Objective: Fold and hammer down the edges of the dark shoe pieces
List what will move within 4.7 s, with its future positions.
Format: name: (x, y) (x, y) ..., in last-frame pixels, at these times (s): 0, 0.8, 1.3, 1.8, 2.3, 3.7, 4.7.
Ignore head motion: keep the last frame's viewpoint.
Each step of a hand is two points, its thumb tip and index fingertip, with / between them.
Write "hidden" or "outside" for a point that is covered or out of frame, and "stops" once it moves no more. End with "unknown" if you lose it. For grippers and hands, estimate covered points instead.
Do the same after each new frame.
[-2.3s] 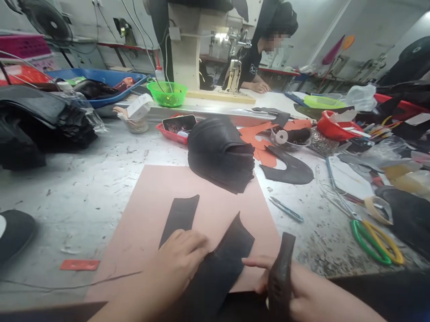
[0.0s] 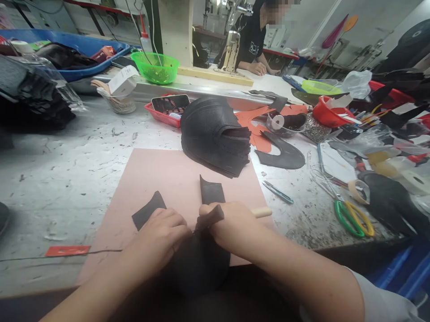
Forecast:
dark U-shaped shoe piece: (202, 264) (215, 248) (219, 246) (215, 250) (219, 244) (234, 195) (234, 200)
hammer with wooden handle: (220, 216) (235, 211) (238, 214) (233, 221) (242, 219) (242, 219) (215, 236)
thin black reinforcing tape: (84, 253) (103, 249) (108, 243) (99, 246) (92, 244) (102, 253) (64, 258)
left hand: (175, 233)/(187, 241) (191, 228)/(196, 238) (197, 233)/(200, 242) (191, 235)/(196, 244) (196, 234)/(204, 242) (190, 239)/(200, 245) (169, 248)/(181, 252)
right hand: (213, 221)/(209, 226) (228, 212)/(220, 213) (226, 218)/(220, 219) (223, 222)/(216, 225) (233, 217)/(228, 220) (230, 218)/(225, 223) (208, 235)/(203, 238)

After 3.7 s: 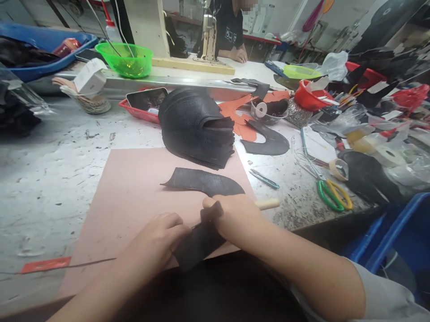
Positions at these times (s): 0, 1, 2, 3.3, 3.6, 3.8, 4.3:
dark U-shaped shoe piece: (218, 188) (218, 193) (214, 195) (219, 208) stops
hammer with wooden handle: (223, 210) (197, 231) (185, 239) (295, 198) (308, 217) stops
small metal thread snips: (264, 179) (264, 179) (264, 179) (264, 179) (264, 179) (257, 175) (168, 251)
thin black reinforcing tape: (77, 265) (33, 277) (8, 291) (2, 297) (3, 295) outside outside
left hand: (177, 237)/(188, 241) (155, 249)/(169, 251) (138, 258)/(154, 264) (136, 255)/(156, 262) (143, 258)/(153, 262) (150, 258)/(157, 256) (142, 252)/(141, 261)
right hand: (215, 211)/(210, 217) (193, 231)/(188, 234) (178, 237)/(176, 244) (290, 190)/(293, 176) (272, 189)/(270, 182) (264, 182)/(257, 178) (174, 255)/(175, 256)

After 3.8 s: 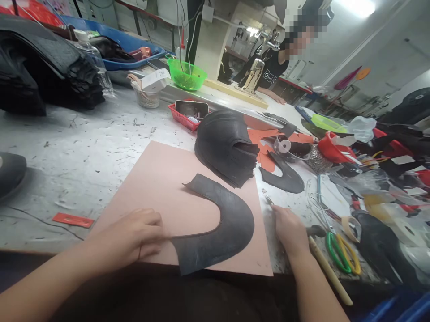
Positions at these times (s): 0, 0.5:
small metal thread snips: (271, 204) (175, 245)
thin black reinforcing tape: (54, 224) (44, 234)
left hand: (162, 244)/(167, 246) (158, 236)/(154, 244)
right hand: (277, 213)/(270, 206) (182, 250)/(185, 252)

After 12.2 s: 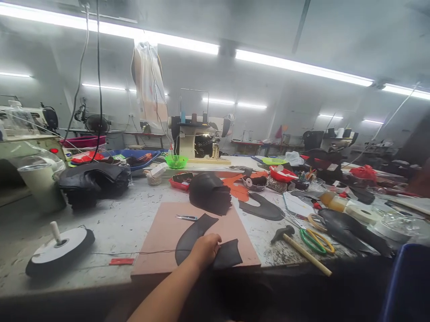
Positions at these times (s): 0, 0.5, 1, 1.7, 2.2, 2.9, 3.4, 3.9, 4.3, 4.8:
dark U-shaped shoe piece: (187, 246) (184, 245) (184, 245) (184, 250) (183, 252) (181, 256) (182, 259) (184, 254) stops
hammer with wooden handle: (299, 248) (299, 248) (299, 248) (299, 248) (299, 248) (299, 248) (299, 240) (265, 232) (258, 230) (256, 229)
thin black reinforcing tape: (138, 253) (144, 252) (144, 252) (155, 259) (153, 259) (147, 268) (153, 276) hidden hidden hidden
left hand: (224, 246)/(221, 242) (225, 244)/(221, 239) (225, 229)/(229, 224) (236, 231)/(240, 231) (234, 234)/(239, 233) (224, 237)/(231, 244) (231, 240)/(237, 239) (231, 239)/(239, 238) (230, 243)/(239, 240) (230, 235)/(237, 238)

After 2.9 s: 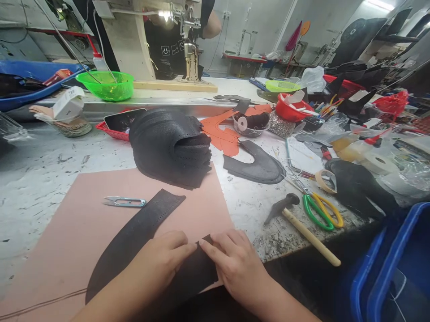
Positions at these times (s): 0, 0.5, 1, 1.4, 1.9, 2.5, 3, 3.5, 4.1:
dark U-shaped shoe piece: (121, 259) (127, 257) (127, 253) (128, 252) (127, 252) stops
hammer with wooden handle: (301, 228) (295, 219) (252, 227) (242, 225) (239, 220) (235, 222) (231, 224) (224, 230) (218, 236)
thin black reinforcing tape: (54, 299) (74, 298) hidden hidden hidden (73, 300) (61, 304) (54, 309) (50, 315)
left hand: (181, 248)/(194, 252) (196, 243)/(206, 237) (194, 249)/(209, 239) (193, 255)/(208, 240) (192, 243)/(204, 241) (190, 248)/(201, 252) (187, 250)/(197, 256) (183, 253)/(189, 263) (169, 261)/(180, 271)
right hand: (218, 253)/(199, 243) (293, 221)/(286, 205) (242, 229)/(234, 227) (227, 225)/(227, 229) (227, 225)/(227, 228) (219, 226)/(221, 230) (218, 228)/(218, 233) (212, 233)/(212, 240) (201, 238)/(203, 244)

